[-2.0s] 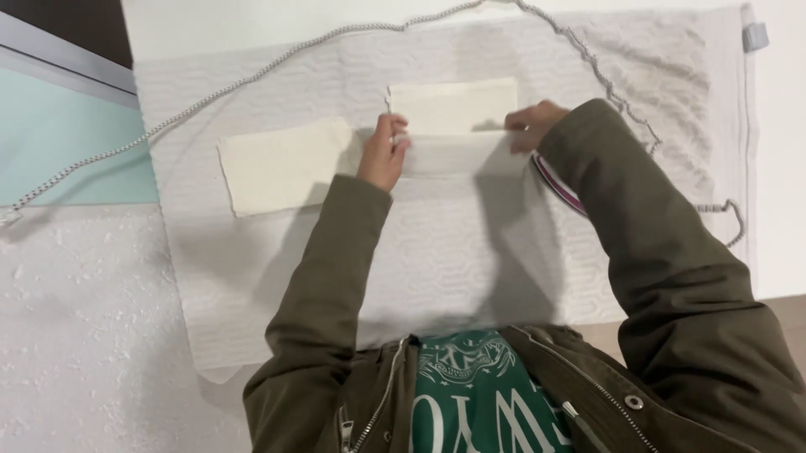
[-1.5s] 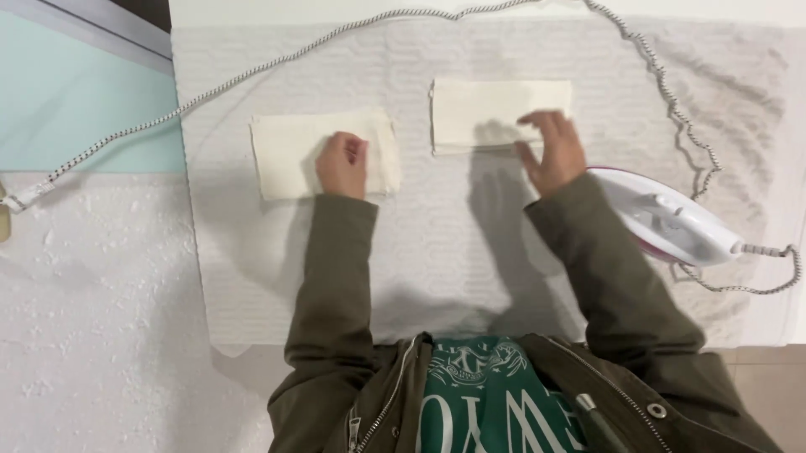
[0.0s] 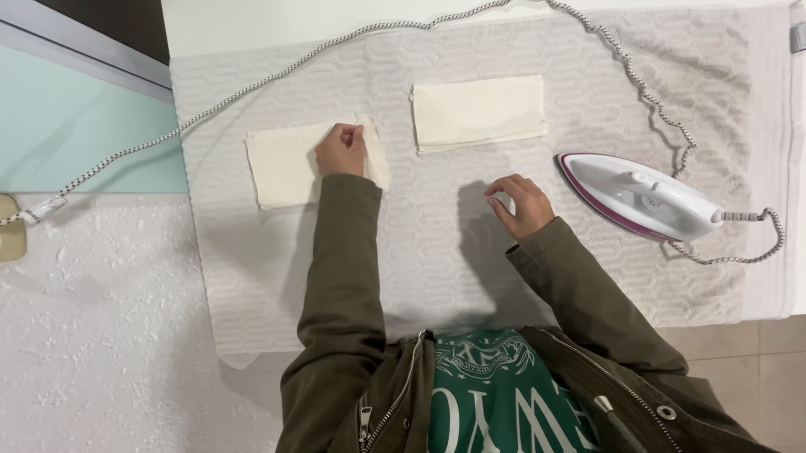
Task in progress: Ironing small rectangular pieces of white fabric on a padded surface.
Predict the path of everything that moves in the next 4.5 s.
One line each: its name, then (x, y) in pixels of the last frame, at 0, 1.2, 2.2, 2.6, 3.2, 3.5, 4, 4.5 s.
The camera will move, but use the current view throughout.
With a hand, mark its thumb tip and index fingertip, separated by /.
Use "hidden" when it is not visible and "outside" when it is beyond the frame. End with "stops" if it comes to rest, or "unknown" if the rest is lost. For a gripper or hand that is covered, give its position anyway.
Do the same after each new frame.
white and magenta iron: (640, 196) (640, 196) (566, 232) (517, 224) (469, 212) (459, 211) (491, 209) (550, 206)
white fabric rectangle: (312, 162) (499, 221) (499, 203) stops
left hand: (358, 130)/(354, 135) (431, 197)/(428, 196) (436, 214)/(431, 185) (433, 217)/(426, 186) (403, 213)/(405, 203) (401, 214)/(403, 206) (431, 209)/(428, 195) (471, 209)/(460, 176)
right hand: (489, 199)/(490, 193) (546, 200)/(549, 194) (566, 234)/(579, 223) (520, 223)/(536, 215) (468, 214)/(485, 211) (458, 213)/(476, 210) (490, 213)/(507, 207) (552, 208)/(564, 210)

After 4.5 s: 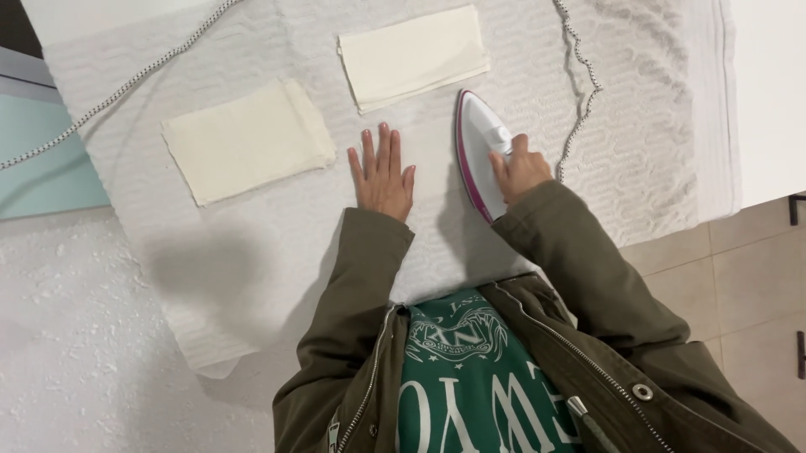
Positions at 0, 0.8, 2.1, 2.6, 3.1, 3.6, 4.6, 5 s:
white and magenta iron: (486, 152) (611, 122) (611, 122) (611, 122) (611, 122) (611, 122) (611, 122) (604, 121)
white fabric rectangle: (438, 159) (438, 159) (422, 181) stops
left hand: (412, 168)/(393, 133) (371, 146)/(360, 129) (364, 168)/(362, 161) (394, 164)/(393, 142) (449, 157)/(463, 134) stops
right hand: (494, 153)/(509, 154) (545, 105)/(547, 83) (481, 139)/(482, 130) (479, 140)/(479, 132) (479, 137)/(477, 131) (514, 130)/(510, 123) (492, 138)/(483, 131) (610, 110)/(639, 93)

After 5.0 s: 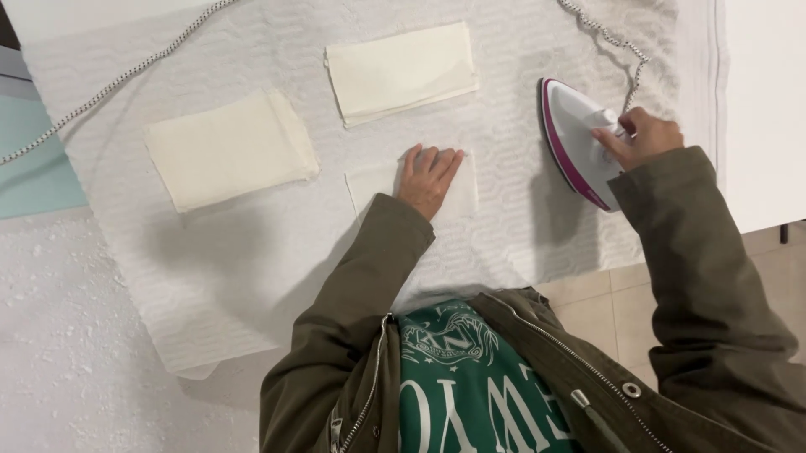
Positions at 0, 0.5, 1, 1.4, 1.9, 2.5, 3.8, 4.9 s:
white and magenta iron: (589, 141) (541, 160) (539, 160) (531, 157) (508, 150) (478, 149) (408, 161) (417, 159)
left hand: (442, 174)/(458, 153) (440, 175)/(457, 152) (442, 174)/(457, 152) (436, 175)/(450, 155) (405, 182)/(418, 163) (373, 186)/(385, 170) (329, 185)/(334, 176) (317, 202)/(324, 176)
right hand: (595, 131)/(623, 116) (536, 177)/(546, 148) (538, 178)/(549, 154) (526, 177)/(540, 151) (505, 173)/(518, 145) (475, 171)/(488, 144) (401, 180)/(419, 153) (409, 176)/(425, 150)

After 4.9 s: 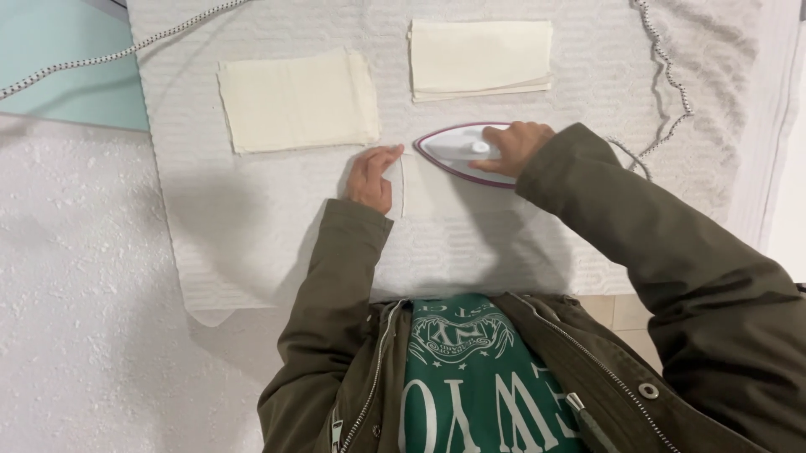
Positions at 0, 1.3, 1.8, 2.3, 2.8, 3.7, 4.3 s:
white and magenta iron: (482, 152) (473, 152) (444, 152) (439, 152) (462, 148) (559, 166) (472, 197)
left hand: (376, 175)/(392, 150) (375, 177)/(393, 158) (359, 173)/(364, 162) (359, 172)/(364, 161) (367, 169)/(381, 148) (377, 173)/(401, 152) (382, 176)/(404, 158)
right hand: (472, 167)/(491, 145) (461, 168)/(481, 145) (432, 170)/(453, 148) (431, 168)/(451, 145) (452, 166)/(472, 146) (555, 172)/(577, 151) (475, 200)/(489, 189)

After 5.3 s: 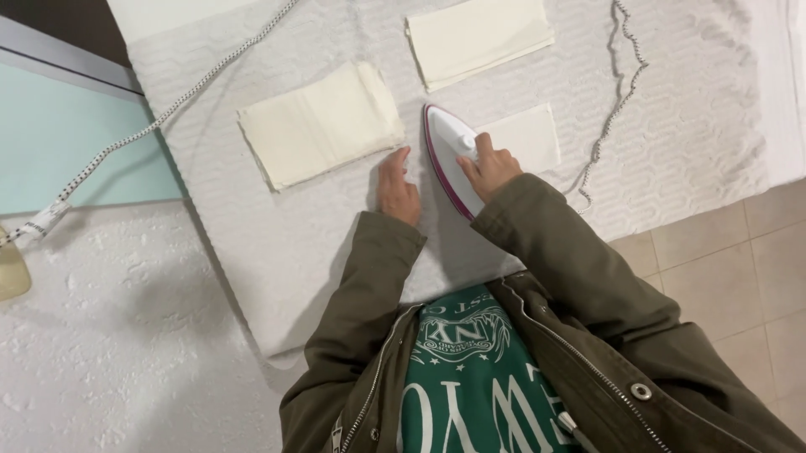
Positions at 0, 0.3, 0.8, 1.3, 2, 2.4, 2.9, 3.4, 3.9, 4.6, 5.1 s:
white and magenta iron: (456, 159) (502, 145) (586, 120) (677, 76) (701, 71) (701, 71) (701, 71) (649, 127) (608, 163) (583, 168) (515, 176)
white fabric rectangle: (504, 146) (504, 146) (504, 146) (492, 151) (549, 157) (595, 120) (509, 141) (507, 144) (509, 141) (508, 143) (507, 133)
left hand: (404, 183)/(406, 147) (434, 178)/(426, 142) (493, 128)/(496, 103) (497, 120)/(495, 115) (529, 142)/(534, 114) (517, 156)/(507, 126) (458, 185)/(443, 170) (458, 188)/(448, 181) (459, 189)/(452, 183) (460, 190)/(453, 184) (415, 185)/(412, 186)
right hand: (461, 158)/(478, 149) (506, 139)/(522, 135) (591, 111)/(611, 107) (620, 83)/(644, 46) (540, 178)/(535, 166) (531, 88)/(519, 78) (701, 41)/(728, 6) (644, 134)/(664, 111) (602, 181)/(625, 159) (575, 192)/(591, 166) (502, 203)/(514, 177)

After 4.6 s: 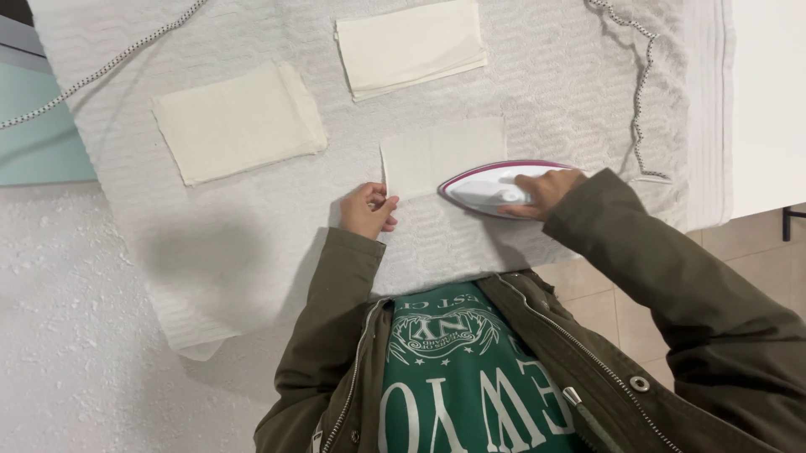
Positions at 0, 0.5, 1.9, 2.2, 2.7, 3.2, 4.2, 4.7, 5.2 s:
white and magenta iron: (509, 189) (445, 192) (429, 190) (428, 184) (420, 187) (421, 187) (515, 180) (557, 171) (601, 144)
left hand: (396, 200)/(390, 193) (351, 191)/(349, 191) (330, 188)/(331, 190) (331, 188)/(332, 189) (331, 188)/(333, 190) (331, 188)/(332, 190) (441, 220)/(417, 178) (434, 218)/(411, 177) (380, 151)/(370, 127)
right hand: (503, 211)/(521, 186) (433, 216)/(448, 191) (418, 211)/(441, 191) (417, 203)/(441, 183) (410, 210)/(431, 186) (410, 209)/(429, 184) (515, 183)/(543, 180) (558, 174)/(581, 179) (497, 138)/(510, 118)

